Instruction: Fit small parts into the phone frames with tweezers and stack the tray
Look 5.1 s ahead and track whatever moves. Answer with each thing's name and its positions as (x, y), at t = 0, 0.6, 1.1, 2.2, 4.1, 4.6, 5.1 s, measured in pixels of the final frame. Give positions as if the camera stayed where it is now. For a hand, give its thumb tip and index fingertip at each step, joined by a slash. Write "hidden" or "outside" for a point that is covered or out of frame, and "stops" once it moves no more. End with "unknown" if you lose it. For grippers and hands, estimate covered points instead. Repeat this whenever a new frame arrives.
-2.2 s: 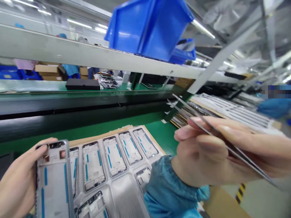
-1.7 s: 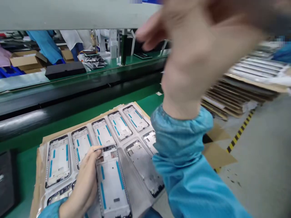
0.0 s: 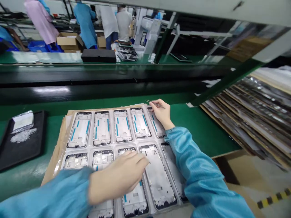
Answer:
phone frame with blue strips: (158, 176) (144, 166) (130, 156) (27, 149) stops

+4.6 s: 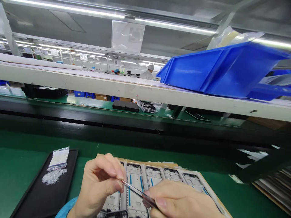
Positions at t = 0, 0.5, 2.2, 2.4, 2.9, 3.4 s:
metal tweezers: hidden hidden (166, 182) (168, 186) (175, 193) (185, 203)
phone frame with blue strips: (116, 214) (116, 214) (123, 200) (123, 202) (116, 195) (113, 203)
left hand: (122, 182)/(114, 174) (119, 175)/(121, 169) (130, 160)/(134, 159) (128, 159)/(134, 162) (119, 152)/(121, 154) (115, 159)/(119, 168)

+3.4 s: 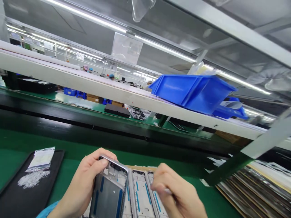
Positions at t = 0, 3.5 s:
left hand: (111, 156)/(114, 164) (31, 189)/(38, 187)

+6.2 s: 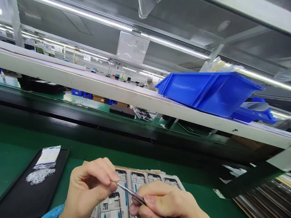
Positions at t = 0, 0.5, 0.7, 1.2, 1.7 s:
metal tweezers: hidden (169, 201) (211, 203) outside (159, 182)
phone frame with blue strips: (110, 206) (110, 206) (110, 206) (118, 197) (122, 187)
left hand: (117, 182)/(110, 188) (108, 179)/(119, 170) (111, 188)/(109, 184) (118, 170)/(113, 166) (125, 157)/(121, 151)

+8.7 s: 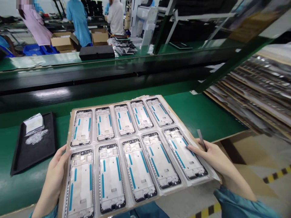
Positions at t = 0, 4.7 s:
phone frame with blue strips: (138, 169) outside
phone frame with blue strips: (160, 159) outside
phone frame with blue strips: (184, 153) outside
clear tray of phone frames with cardboard backing: (131, 145) outside
left hand: (74, 148)/(71, 144) outside
right hand: (186, 145)/(187, 145) outside

